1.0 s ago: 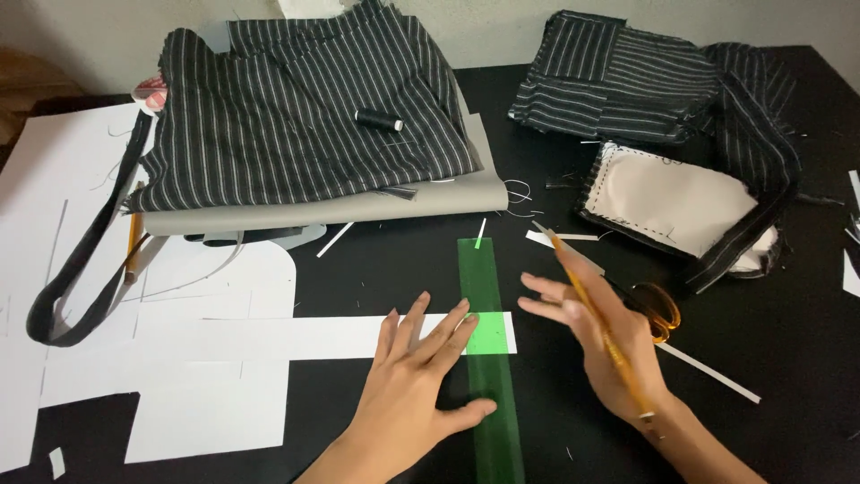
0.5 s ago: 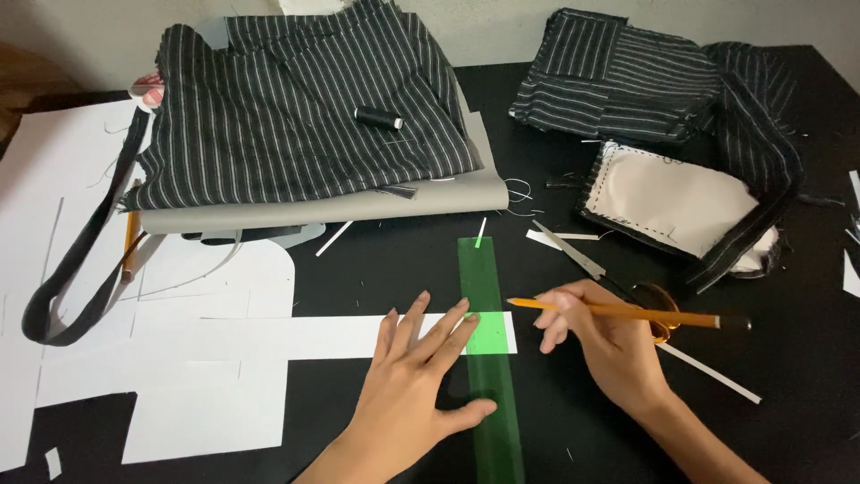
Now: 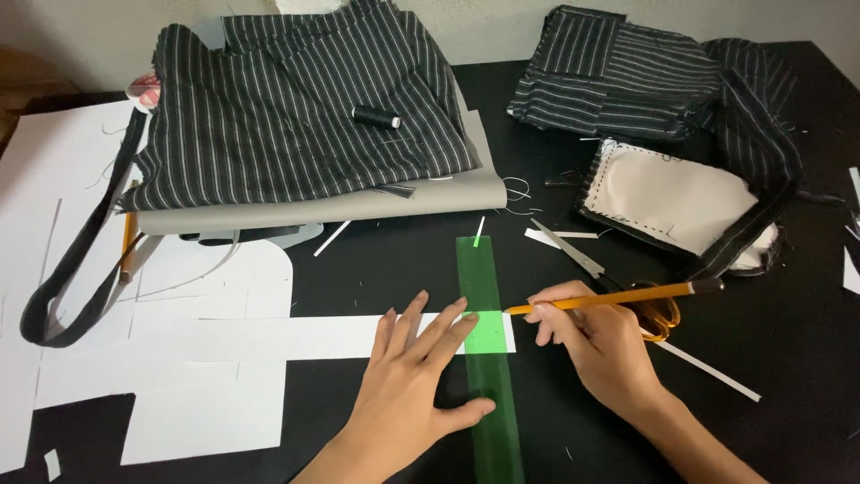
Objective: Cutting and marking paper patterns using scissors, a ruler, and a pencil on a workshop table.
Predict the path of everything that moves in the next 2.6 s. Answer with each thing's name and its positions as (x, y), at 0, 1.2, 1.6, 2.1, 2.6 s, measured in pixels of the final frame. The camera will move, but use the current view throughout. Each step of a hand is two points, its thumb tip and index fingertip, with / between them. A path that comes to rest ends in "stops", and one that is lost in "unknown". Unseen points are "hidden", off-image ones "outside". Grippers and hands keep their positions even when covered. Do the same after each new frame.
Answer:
yellow pencil: (614, 297) (535, 297) (485, 373) (596, 379) (575, 368)
wide white paper strip: (355, 336) (355, 336) (355, 336) (355, 336) (337, 334)
left hand: (491, 402)/(472, 318) (493, 403)/(469, 317) (491, 402)/(467, 319) (486, 403)/(464, 306) (415, 346)/(407, 323)
right hand: (541, 308)/(533, 331) (507, 310)/(512, 323) (493, 347)/(495, 348) (586, 356)/(557, 323) (633, 315)/(646, 282)

